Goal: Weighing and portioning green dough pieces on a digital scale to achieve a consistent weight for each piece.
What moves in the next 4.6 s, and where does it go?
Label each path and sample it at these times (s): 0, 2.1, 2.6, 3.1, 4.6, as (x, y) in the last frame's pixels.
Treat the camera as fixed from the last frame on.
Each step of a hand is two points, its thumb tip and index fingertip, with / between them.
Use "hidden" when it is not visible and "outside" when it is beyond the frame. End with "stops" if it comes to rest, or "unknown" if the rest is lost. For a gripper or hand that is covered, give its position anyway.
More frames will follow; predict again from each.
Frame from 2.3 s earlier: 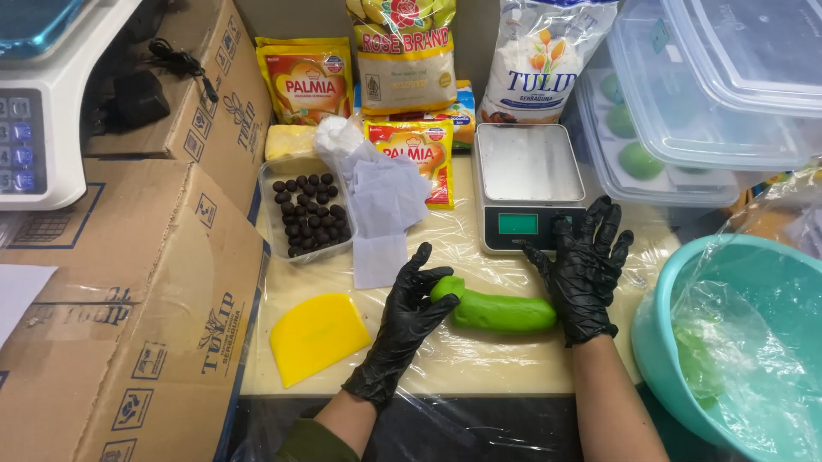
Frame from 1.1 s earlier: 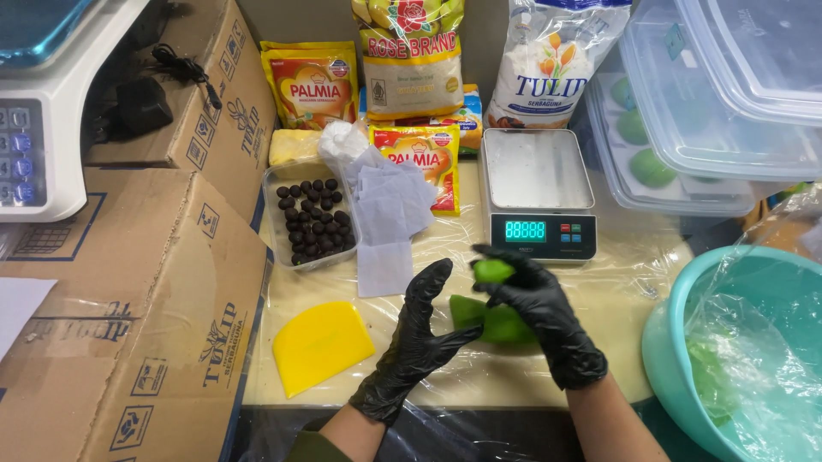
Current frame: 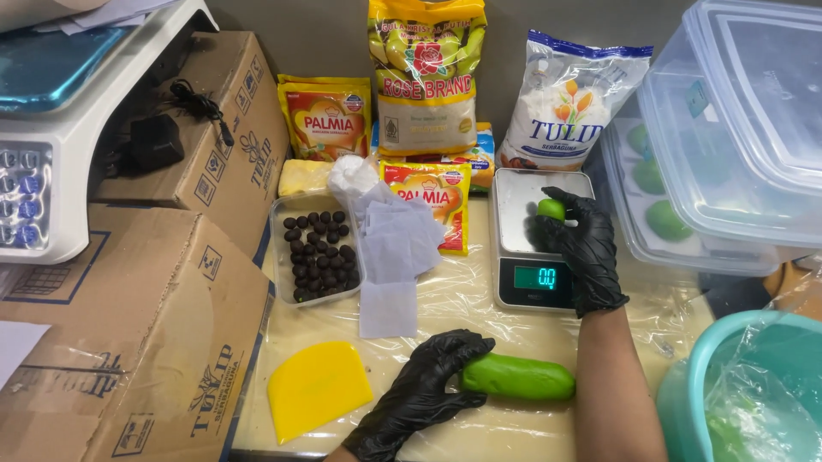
yellow dough scraper: (317, 389) (317, 389) (317, 389) (344, 413) (513, 370)
green dough lump: (551, 209) (550, 231) stops
left hand: (481, 398)/(489, 344) (458, 303)/(466, 273) (361, 362)/(340, 316) (351, 440)/(322, 337) (456, 366)/(454, 334)
right hand: (536, 217)/(545, 191) (651, 277)/(646, 262) (396, 415)/(383, 363) (383, 458)/(370, 378) (515, 378)/(539, 326)

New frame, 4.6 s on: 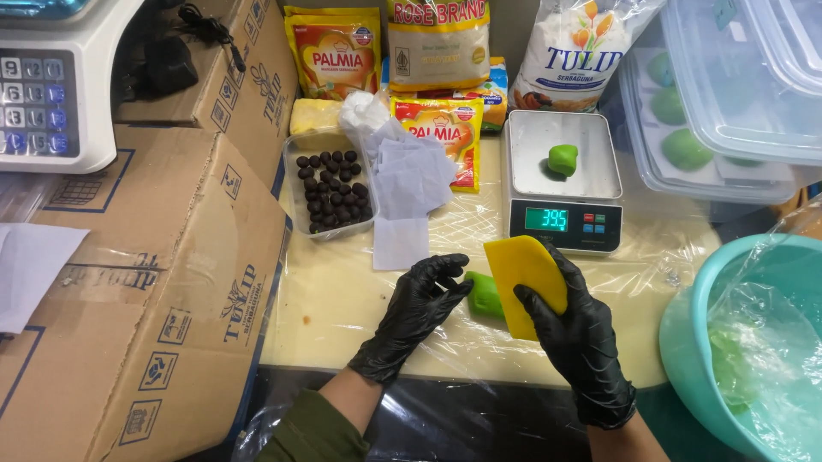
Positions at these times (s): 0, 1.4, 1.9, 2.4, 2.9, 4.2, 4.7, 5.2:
yellow dough scraper: (524, 282) (499, 280) (482, 278) (475, 265) (471, 250) (494, 228) (471, 229) (393, 276)
left hand: (468, 288)/(466, 258) (478, 314)/(466, 253) (478, 313)/(460, 249) (474, 309)/(455, 246) (465, 278)/(454, 248) (476, 295)/(459, 239) (453, 298)/(446, 268) (453, 287)/(437, 269)
right hand: (524, 294)/(550, 247) (498, 290)/(527, 242) (490, 298)/(503, 242) (482, 292)/(490, 238) (471, 274)/(480, 231) (498, 222)/(542, 180) (480, 241)/(508, 199) (458, 252)/(443, 231)

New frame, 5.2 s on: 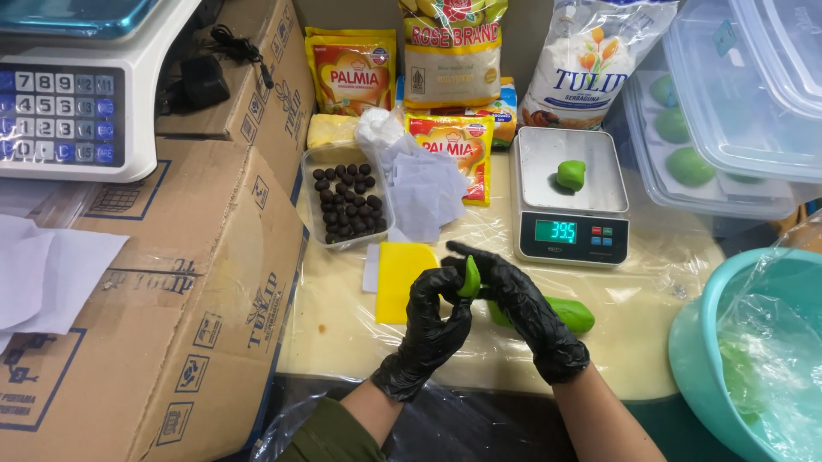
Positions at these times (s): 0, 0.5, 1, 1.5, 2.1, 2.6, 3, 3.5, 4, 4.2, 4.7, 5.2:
green dough slice: (470, 277) (538, 233) (611, 180) (595, 180) stops
left hand: (466, 295)/(452, 277) (487, 296)/(471, 260) (493, 312)/(493, 276) (494, 309)/(494, 276) (493, 311)/(495, 278) (493, 312)/(496, 280) (493, 312)/(496, 281) (494, 313)/(497, 282) (494, 312)/(496, 282) (481, 296)/(480, 266) (421, 256)/(408, 227) (461, 277)/(457, 250)
right hand: (473, 259)/(457, 240) (522, 240)/(518, 224) (605, 189)/(618, 169) (596, 194)/(601, 162) (702, 168)/(712, 156) (722, 170)/(736, 160) (729, 169)/(738, 160) (726, 176)/(735, 166) (722, 175)/(733, 165) (671, 181)/(676, 167) (430, 315)/(431, 282) (592, 199)/(608, 172)

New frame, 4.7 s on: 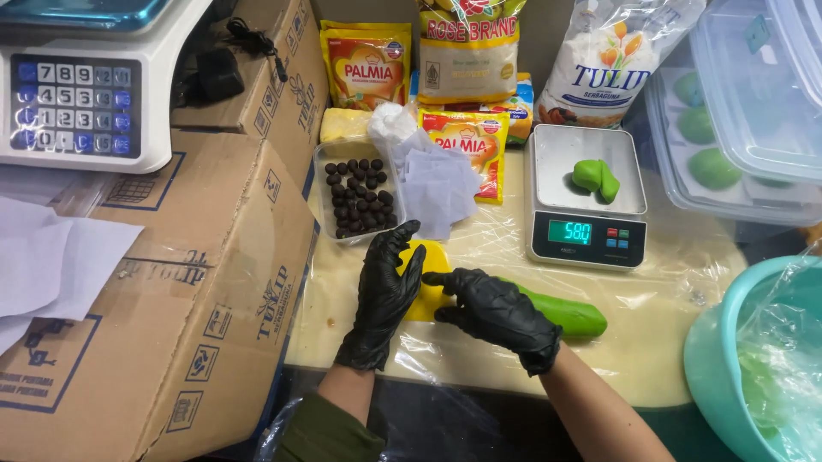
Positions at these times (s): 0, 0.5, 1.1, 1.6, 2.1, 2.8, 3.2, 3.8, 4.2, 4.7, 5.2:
green dough scraps: hidden hidden hidden hidden (668, 184) (685, 176) (669, 181) (672, 182) (674, 182) (677, 183) (641, 190)
left hand: (430, 252)/(418, 223) (470, 276)/(468, 247) (473, 274)/(472, 253) stops
right hand: (437, 313)/(440, 279) (609, 199)/(626, 172) (613, 184)/(620, 167) (605, 184)/(610, 174) (663, 186)/(658, 139) (671, 165)/(668, 147) (652, 174)/(658, 148) (605, 188)/(615, 178) (617, 184)/(630, 186) (658, 169)/(657, 162) (618, 188)/(627, 165)

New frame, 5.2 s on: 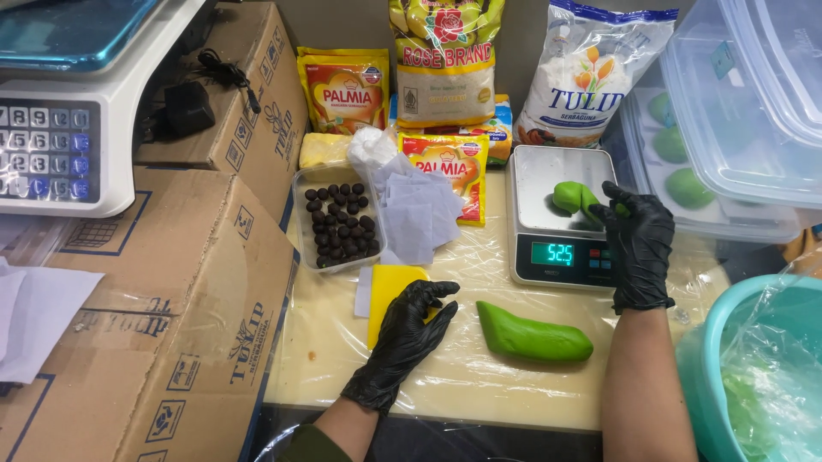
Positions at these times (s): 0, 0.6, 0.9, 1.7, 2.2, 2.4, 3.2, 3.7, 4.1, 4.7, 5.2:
green dough scraps: (620, 209) hidden hidden (655, 203) (557, 223) (462, 292) hidden hidden hidden hidden (429, 310)
tiny green dough bit: hidden hidden hidden hidden hidden hidden hidden hidden hidden (477, 282) (509, 236)
right hand: (597, 207)/(605, 185) (586, 209)/(594, 197) (597, 211)/(593, 196) (643, 196)/(632, 176) (551, 238)/(544, 203) (457, 308)/(437, 274) (437, 303)/(441, 291) (435, 323)/(445, 310) (434, 329)/(437, 313) (466, 291)/(464, 271) (557, 210)/(562, 183)

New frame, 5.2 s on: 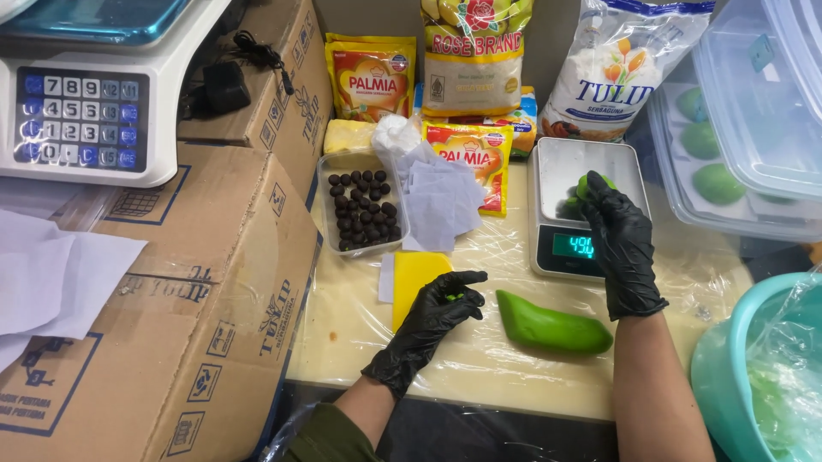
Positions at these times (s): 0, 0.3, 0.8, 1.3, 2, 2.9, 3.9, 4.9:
yellow dough scraper: (416, 282) (416, 282) (416, 282) (416, 282) (416, 282) (416, 282) (509, 276) (518, 281)
green dough lump: (588, 187) (588, 187) (588, 187) (588, 187) (635, 178) (477, 270) stops
green dough scraps: (452, 298) (453, 298) (451, 299) (455, 298) (456, 297) (439, 264) (419, 280) (440, 290)
tiny green dough bit: (536, 226) (553, 203) (553, 203) hidden hidden hidden hidden hidden
left hand: (484, 301)/(485, 271) (477, 299)/(486, 275) (476, 300)/(484, 277) (485, 298)/(488, 274) (485, 297)/(489, 275) (437, 264)/(432, 237) (432, 271)/(427, 245) (458, 277)/(459, 258)
right hand: (583, 203)/(589, 177) (628, 189)/(650, 158) (680, 184)/(702, 166) (546, 196)/(589, 161) (618, 174)/(628, 158) (462, 271)/(457, 237) (516, 271)/(527, 231) (520, 303)/(530, 257)

